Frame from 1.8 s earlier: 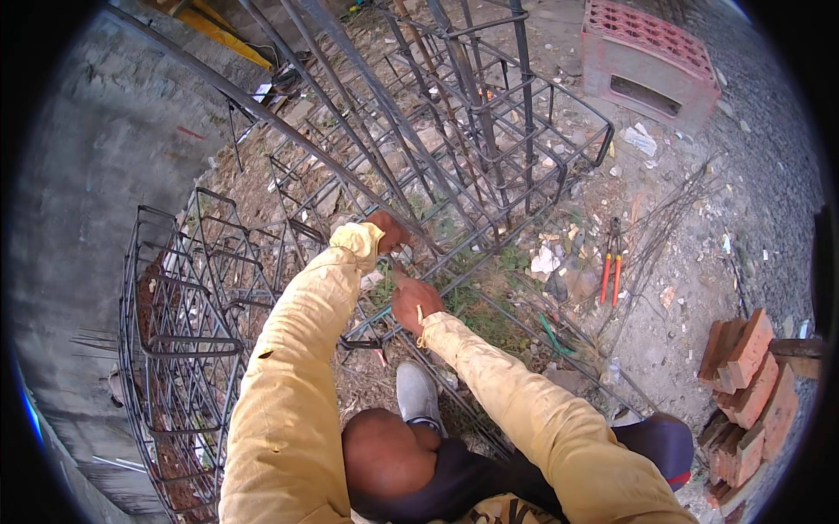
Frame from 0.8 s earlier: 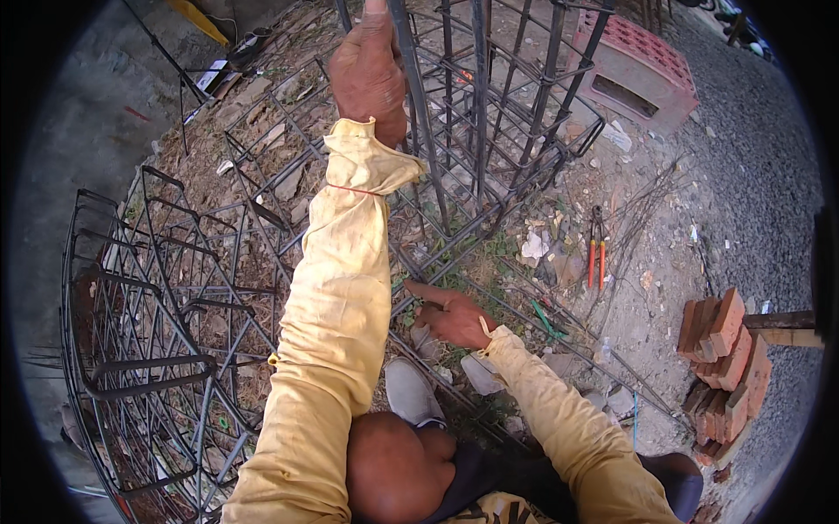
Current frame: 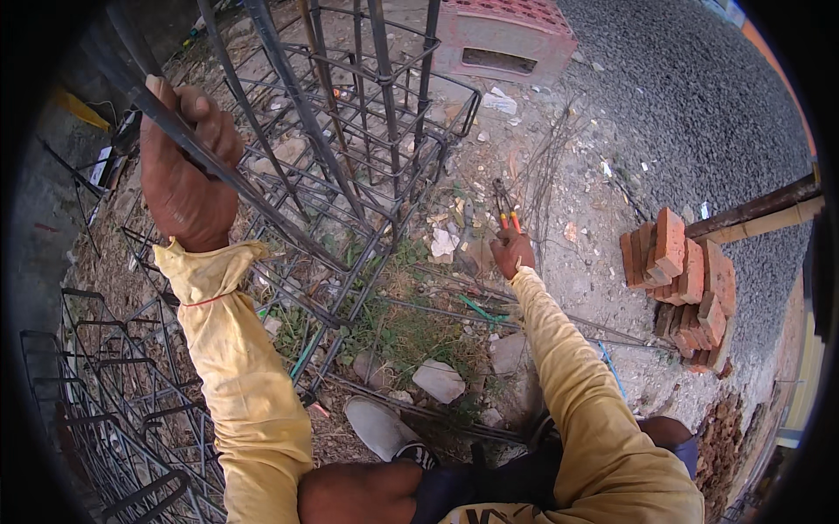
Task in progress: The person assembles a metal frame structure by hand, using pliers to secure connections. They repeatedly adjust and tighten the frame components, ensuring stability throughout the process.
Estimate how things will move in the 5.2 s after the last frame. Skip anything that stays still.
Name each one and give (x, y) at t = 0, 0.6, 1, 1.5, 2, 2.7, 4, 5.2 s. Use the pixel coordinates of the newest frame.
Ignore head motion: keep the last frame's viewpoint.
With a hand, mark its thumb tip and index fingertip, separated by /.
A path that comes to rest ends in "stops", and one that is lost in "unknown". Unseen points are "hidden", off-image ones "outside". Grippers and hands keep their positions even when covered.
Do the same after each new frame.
orange-handled pliers: (507, 214) (525, 205) (504, 229) (374, 307) (363, 306) (357, 301) (281, 326) (300, 315)
right hand: (495, 242)/(503, 236) (525, 222)/(530, 215) (505, 255)/(508, 248) (389, 322)/(386, 316) (375, 324)/(374, 315) (368, 325)/(371, 317) (304, 336)/(320, 327) (323, 323)/(330, 323)

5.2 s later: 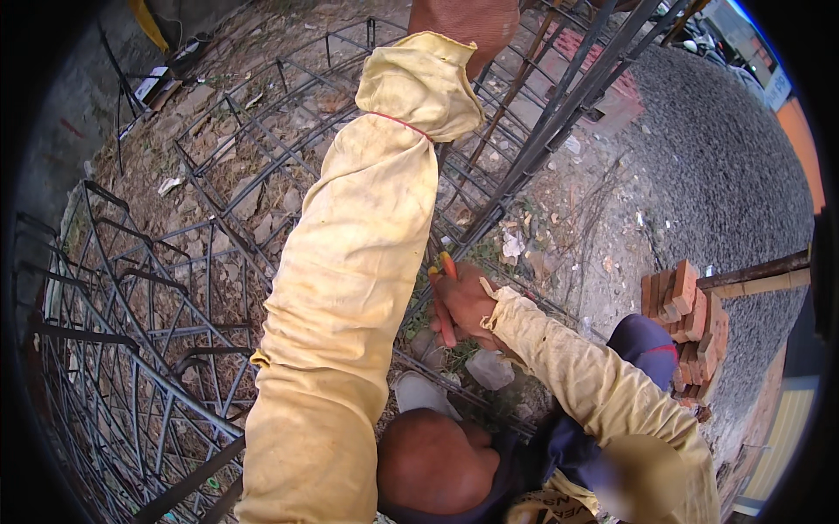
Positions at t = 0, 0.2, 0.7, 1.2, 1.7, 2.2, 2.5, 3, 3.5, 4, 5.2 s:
orange-handled pliers: (440, 266) (434, 267) (439, 266) (438, 270) (424, 275) (430, 265) (423, 264) (410, 272) (415, 260) (416, 264) (410, 266)
right hand: (435, 284)/(434, 287) (435, 266)/(423, 270) (455, 268)/(439, 290) (429, 294)/(440, 291) (434, 284)/(410, 296) (433, 271)/(425, 300) (412, 279)/(409, 291) (401, 276)/(384, 284) (419, 262)/(408, 287) (400, 266)/(391, 287) (415, 260)/(388, 279)

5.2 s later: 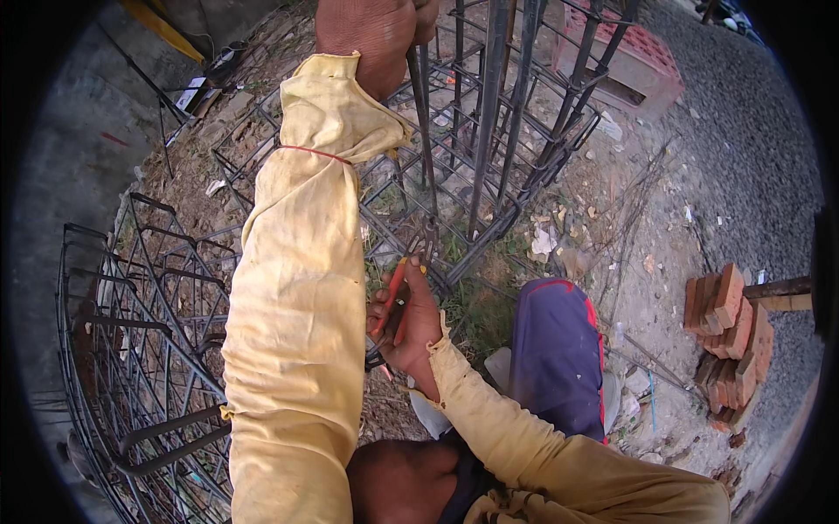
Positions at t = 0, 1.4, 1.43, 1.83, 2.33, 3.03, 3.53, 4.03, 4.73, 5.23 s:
orange-handled pliers: (410, 267) (413, 274) (415, 274) (431, 267) (424, 267) (425, 268) (433, 261) (433, 257) (434, 266) (457, 278)
left hand: outside outside outside outside outside outside outside outside (386, 284)/(363, 280) (363, 365)/(335, 365)
right hand: (415, 262)/(390, 279) (407, 271)/(390, 288) (411, 270)/(391, 288) (450, 273)/(430, 291) (394, 290)/(399, 295) (421, 269)/(387, 285) (422, 277)/(391, 282) (425, 270)/(394, 268) (382, 295)/(387, 282) (394, 309)/(395, 293)

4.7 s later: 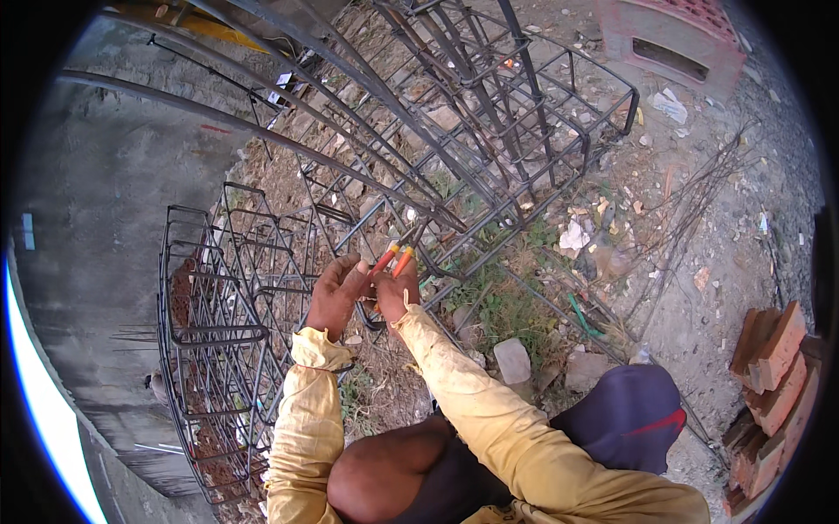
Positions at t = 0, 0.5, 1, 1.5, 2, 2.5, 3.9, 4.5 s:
orange-handled pliers: (400, 253) (404, 263) (409, 272) (468, 301) (555, 262) (563, 276) stops
short piece of thin tie wire: hidden hidden hidden hidden hidden (419, 297) (374, 380) (438, 340)
left hand: (362, 264)/(361, 259) (343, 319)/(339, 318) (385, 349)/(386, 347) (364, 270)/(363, 268) (434, 225)/(426, 232) (394, 274)/(405, 276) (254, 408)/(273, 382) (421, 350)/(424, 361)
right hand: (380, 271)/(390, 261) (384, 283)/(390, 271) (382, 275)/(383, 275) (393, 321)/(394, 320) (514, 284)/(525, 281) (443, 301)/(440, 298) (492, 342)/(496, 304) (451, 331)/(449, 330)

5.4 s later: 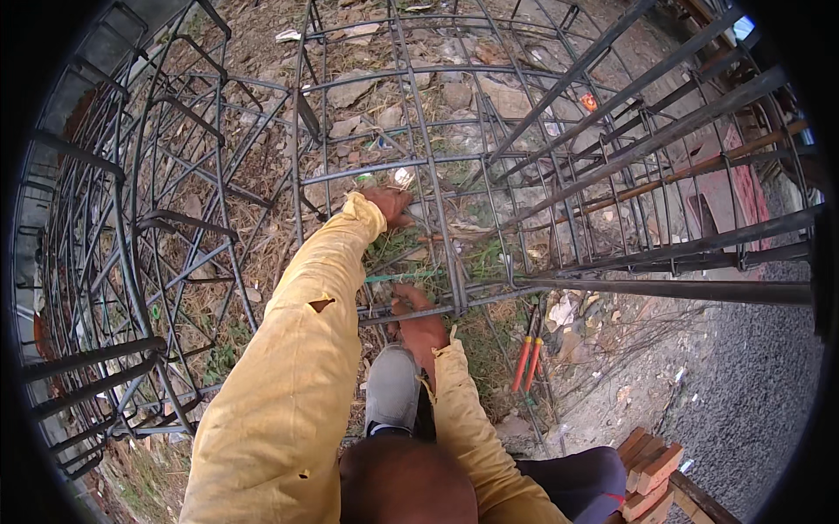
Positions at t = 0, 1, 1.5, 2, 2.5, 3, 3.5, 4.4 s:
left hand: (411, 223)/(408, 198) (400, 183)/(395, 182) (325, 167)/(329, 169) (379, 178)/(376, 177) (396, 207)/(399, 202) (388, 206)/(395, 200) (396, 194)/(395, 191) (381, 201)/(375, 197)
right hand: (397, 300)/(396, 287) (385, 254)/(396, 239) (382, 251)/(391, 239) (381, 249)/(380, 236) (389, 246)/(391, 234) (396, 248)/(404, 237) (413, 230)/(414, 224) (402, 212)/(401, 210)

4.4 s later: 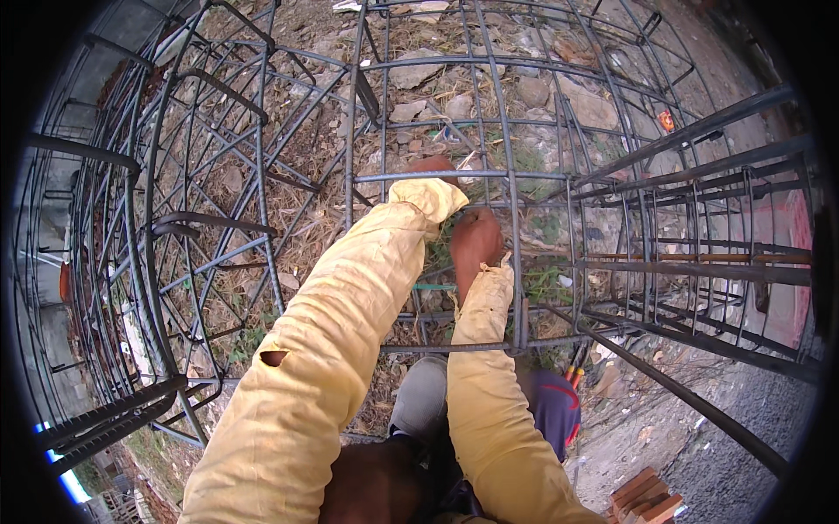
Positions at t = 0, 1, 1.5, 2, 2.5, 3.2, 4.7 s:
short piece of thin tie wire: (469, 203) (447, 206) (458, 206) (442, 213) (437, 214) stops
left hand: (436, 197)/(430, 192) (418, 223)/(419, 206) (449, 192)/(445, 199) (423, 239)/(421, 233) (423, 218)/(414, 206) (423, 200)/(417, 191) (424, 213)/(424, 205)
right hand: (460, 214)/(458, 211) (465, 215)/(464, 216) (467, 209)/(467, 207) (450, 223)/(450, 211) (444, 231)/(445, 217) (449, 224)/(446, 214) (443, 210)/(448, 207)

